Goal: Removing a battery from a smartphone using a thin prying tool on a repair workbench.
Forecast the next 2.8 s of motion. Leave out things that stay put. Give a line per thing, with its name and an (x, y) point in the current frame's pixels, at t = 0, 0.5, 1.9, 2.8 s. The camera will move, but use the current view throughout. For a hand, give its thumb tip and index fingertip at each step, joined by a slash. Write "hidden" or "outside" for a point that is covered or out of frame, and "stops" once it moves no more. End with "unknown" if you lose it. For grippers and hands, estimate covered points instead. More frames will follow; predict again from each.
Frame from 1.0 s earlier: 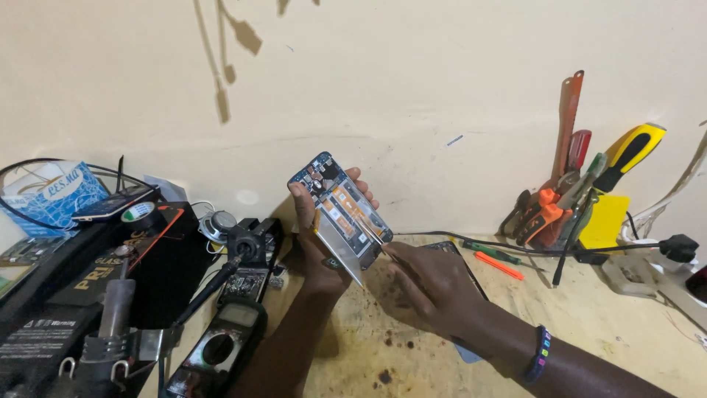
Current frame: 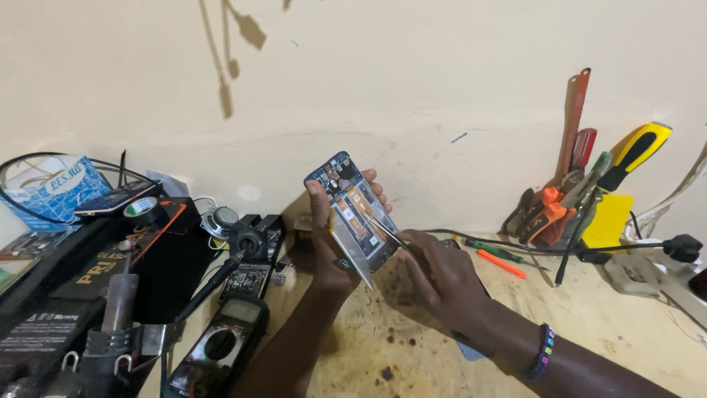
thin metal prying tweezers: (388, 233) (385, 231) (373, 255) (376, 249)
left hand: (308, 187)/(372, 177) (314, 188)/(377, 178) (304, 178)/(369, 173) (314, 177)/(385, 182)
right hand: (406, 260)/(401, 231) (400, 258)/(405, 246) (392, 277)/(393, 275) (384, 278)/(391, 272)

